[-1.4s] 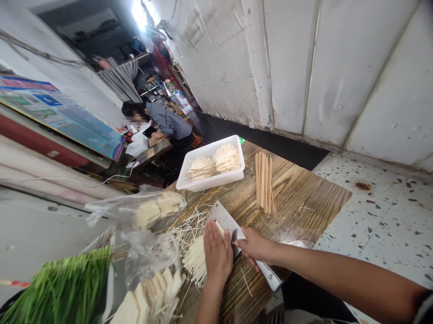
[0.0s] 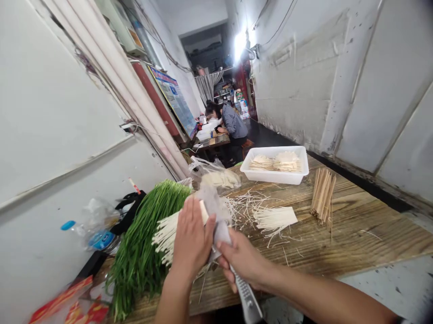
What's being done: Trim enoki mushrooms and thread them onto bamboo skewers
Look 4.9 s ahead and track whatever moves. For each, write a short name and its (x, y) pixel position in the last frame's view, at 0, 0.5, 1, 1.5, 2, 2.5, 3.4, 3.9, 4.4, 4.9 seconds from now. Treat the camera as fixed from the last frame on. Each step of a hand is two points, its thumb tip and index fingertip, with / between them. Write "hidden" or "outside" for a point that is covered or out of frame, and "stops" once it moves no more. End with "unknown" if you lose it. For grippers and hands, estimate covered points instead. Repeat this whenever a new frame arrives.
steel cleaver: (222, 236) (242, 219) (342, 246) (327, 255) (316, 254) (311, 254) (305, 256) (299, 252) (293, 251) (282, 237)
thick enoki mushroom slab: (177, 229) (184, 241) (194, 235) stops
flat enoki mushroom bunch: (276, 219) (276, 219) (274, 216) (273, 220) (274, 220) (274, 220) (271, 220) (270, 219) (267, 220) (266, 211)
left hand: (213, 216)/(199, 198) (204, 228)/(194, 220) (297, 229)/(287, 206) (289, 232)/(286, 214) unknown
right hand: (214, 243)/(218, 242) (247, 231)/(247, 228) (349, 259)/(355, 271) (337, 276)/(339, 281) (321, 272)/(323, 278) (315, 272)/(316, 276) (308, 269)/(305, 270) (300, 264)/(296, 262) (291, 263)/(287, 260) (281, 274)/(279, 260)

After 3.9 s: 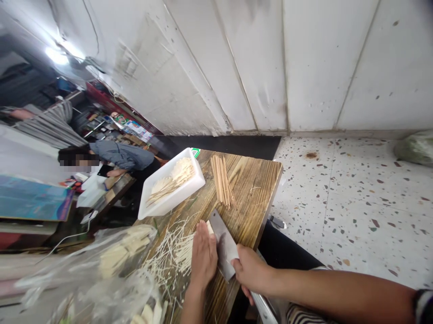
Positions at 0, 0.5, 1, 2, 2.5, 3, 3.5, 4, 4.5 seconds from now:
steel cleaver: (227, 249) (221, 257) (192, 273) (226, 253) (229, 253) (226, 254) (203, 236) (256, 178) (237, 183)
flat enoki mushroom bunch: (191, 245) (190, 248) (176, 248) (196, 235) (190, 231) (125, 262) (125, 287) (134, 299) (170, 298)
left hand: (212, 237)/(205, 221) (208, 234)/(201, 222) (181, 246)/(174, 232) (204, 235)/(201, 217) (196, 227)/(195, 219) (112, 254)/(110, 246) (107, 280)/(104, 270) (121, 292)/(115, 279) (153, 290)/(150, 272)
right hand: (231, 260)/(229, 261) (226, 268)/(223, 269) (203, 316)/(203, 293) (231, 269)/(226, 261) (236, 264)/(232, 259) (238, 260)/(234, 258) (234, 239)/(239, 242) (278, 190)/(272, 180) (250, 192)/(253, 187)

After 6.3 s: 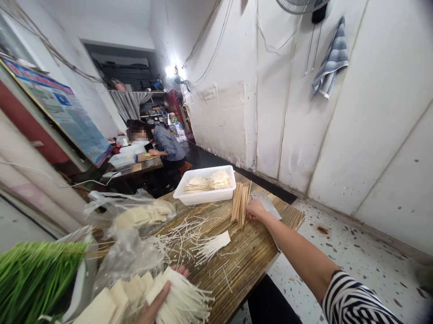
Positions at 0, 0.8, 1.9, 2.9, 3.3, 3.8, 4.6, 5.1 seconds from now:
flat enoki mushroom bunch: (180, 298) (190, 295) (189, 310) (195, 304) (196, 303) (201, 304) (199, 287) (205, 285)
bamboo skewer: hidden (240, 227) (253, 256) (259, 254) (262, 254) (258, 253) (239, 253) (241, 256)
left hand: (174, 282)/(177, 267) (184, 273)/(184, 259) (188, 285)/(190, 275) (195, 281)/(198, 274) (199, 280)/(203, 275) (204, 279)/(209, 273) (203, 274)/(203, 255) (200, 278)/(206, 263)
right hand: (244, 205)/(247, 204) (238, 229)/(234, 232) (245, 261)/(234, 268) (250, 259)/(239, 266) (251, 260)/(244, 268) (249, 256)/(237, 265) (240, 253)/(229, 259) (246, 255)/(236, 265)

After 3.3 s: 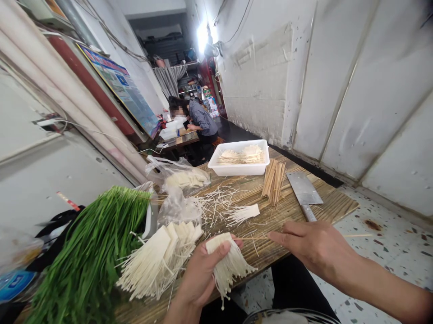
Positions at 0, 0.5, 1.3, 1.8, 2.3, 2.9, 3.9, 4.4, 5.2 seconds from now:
flat enoki mushroom bunch: (228, 259) (232, 261) (231, 248) (236, 248) (241, 261) (243, 261) (244, 259) (244, 261) (244, 267)
bamboo skewer: (301, 237) (295, 234) (272, 229) (276, 232) (288, 238) (281, 240) (272, 240) (269, 243) (267, 245)
left hand: (231, 242)/(234, 238) (236, 243)/(240, 238) (235, 239)/(234, 222) (232, 241)/(238, 230) (242, 253)/(251, 242) (246, 254)/(255, 246) (246, 252)/(251, 238) (231, 256)/(236, 240) (239, 259)/(242, 245)
right hand: (286, 239)/(277, 244) (284, 235)/(270, 239) (274, 229)/(261, 232) (282, 233)/(269, 239) (281, 247)/(261, 249) (276, 248)/(255, 248) (263, 247)/(251, 255) (269, 251)/(258, 261) (270, 251)/(254, 258)

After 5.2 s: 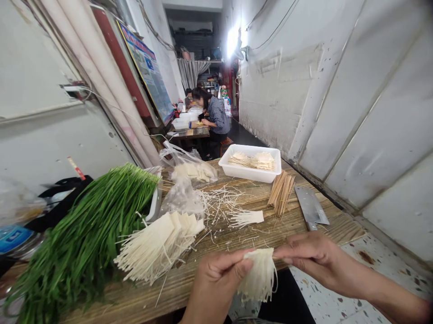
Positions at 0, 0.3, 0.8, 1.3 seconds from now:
flat enoki mushroom bunch: (258, 272) (255, 272) (258, 259) (251, 260)
left hand: (254, 262)/(256, 249) (252, 261)/(255, 248) (249, 260)/(255, 242) (234, 269)/(246, 260)
right hand: (287, 261)/(270, 265) (280, 260)/(268, 267) (288, 266)/(270, 258) (292, 293)/(268, 271)

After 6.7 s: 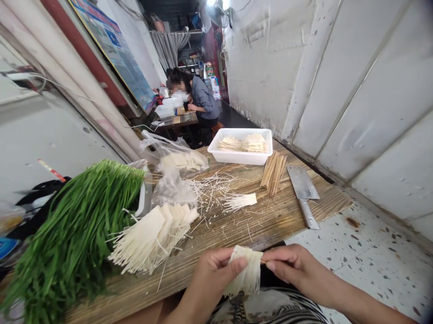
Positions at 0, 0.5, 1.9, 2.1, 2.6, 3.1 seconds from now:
flat enoki mushroom bunch: (245, 270) (247, 272) (250, 275) (251, 276) (251, 280) (253, 221)
bamboo skewer: (267, 262) (269, 263) (275, 272) (275, 273) (273, 274) (272, 230)
left hand: (252, 260)/(257, 252) (243, 257)/(244, 246) (240, 262)/(244, 255) (243, 264)/(245, 255) (243, 268)/(246, 259) (219, 235)/(218, 223)
right hand: (264, 262)/(256, 274) (270, 266)/(253, 271) (277, 276)/(256, 279) (275, 280)/(258, 286) (274, 278)/(257, 286) (274, 230)/(263, 223)

